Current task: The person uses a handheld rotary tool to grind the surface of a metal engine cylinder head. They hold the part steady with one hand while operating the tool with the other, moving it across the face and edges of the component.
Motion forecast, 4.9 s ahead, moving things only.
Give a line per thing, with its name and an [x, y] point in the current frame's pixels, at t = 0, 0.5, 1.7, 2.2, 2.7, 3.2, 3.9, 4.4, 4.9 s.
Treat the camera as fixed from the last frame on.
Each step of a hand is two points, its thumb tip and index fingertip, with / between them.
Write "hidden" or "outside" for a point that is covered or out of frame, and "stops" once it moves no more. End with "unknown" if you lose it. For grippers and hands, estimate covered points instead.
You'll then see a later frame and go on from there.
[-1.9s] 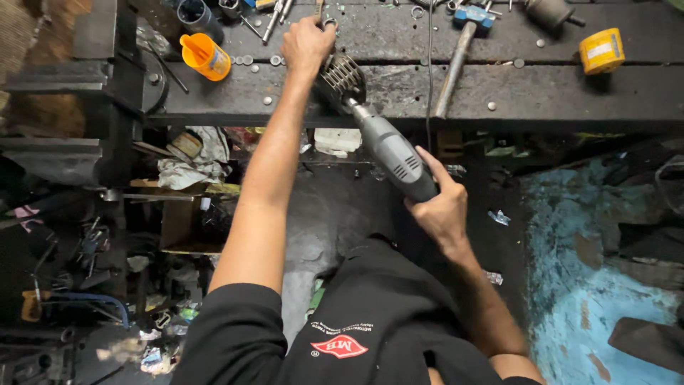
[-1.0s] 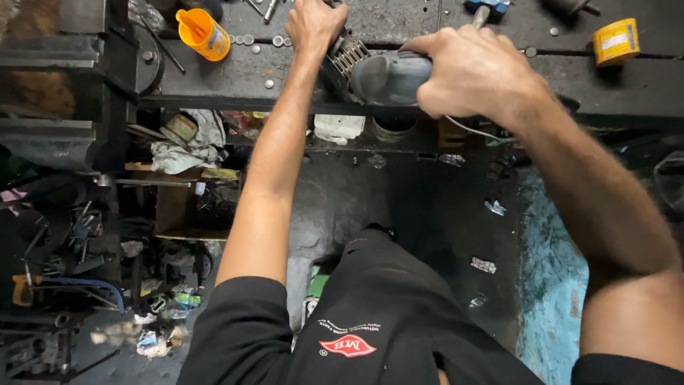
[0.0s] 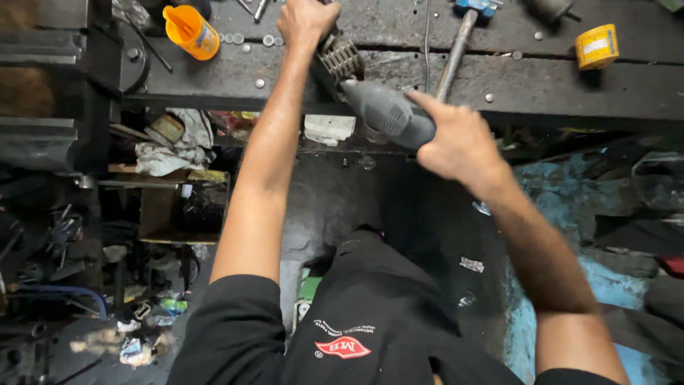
gray electric drill: [387, 111] [375, 75] [404, 120] [438, 89] [415, 117] [428, 120] [405, 143] [400, 142] [385, 152]
left hand: [332, 5]/[316, 4] [331, 1]/[312, 3] [329, 9]/outside [335, 12]/[327, 6] [334, 11]/[326, 4] [336, 13]/[331, 4] [334, 12]/[326, 2] stops
right hand: [426, 143]/[407, 91] [433, 89]/[391, 43] [424, 168]/[418, 139] [479, 114]/[466, 111] [443, 163]/[433, 140] [456, 159]/[442, 145] [416, 184]/[407, 172] [410, 183]/[398, 174] [377, 184]/[382, 162]

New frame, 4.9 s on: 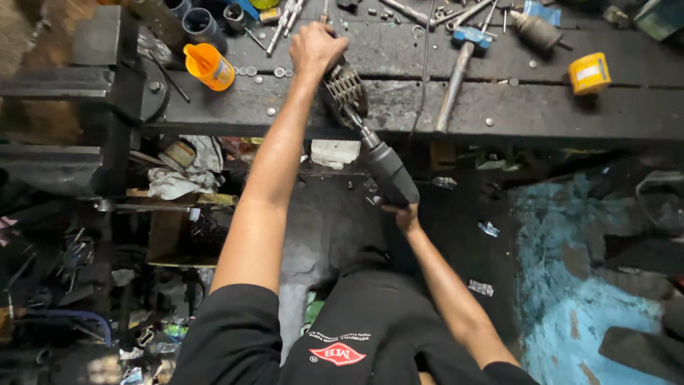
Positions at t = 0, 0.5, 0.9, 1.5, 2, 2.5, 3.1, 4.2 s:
gray electric drill: [389, 172] [391, 170] [388, 168] [387, 158] [383, 111] [388, 109] [422, 122] [415, 151]
right hand: [382, 203]/[386, 182] [386, 204]/[402, 170] [384, 196]/[397, 167] [408, 196]/[410, 154] [424, 129]/[416, 104] [434, 131]/[417, 100] [451, 153]/[436, 138] [430, 193]/[421, 168]

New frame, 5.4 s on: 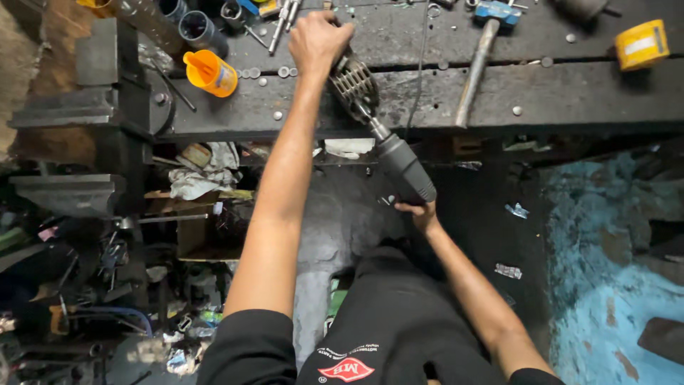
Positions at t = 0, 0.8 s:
gray electric drill: [404, 167] [386, 120]
right hand: [401, 206]/[404, 185] [436, 139]/[430, 107]

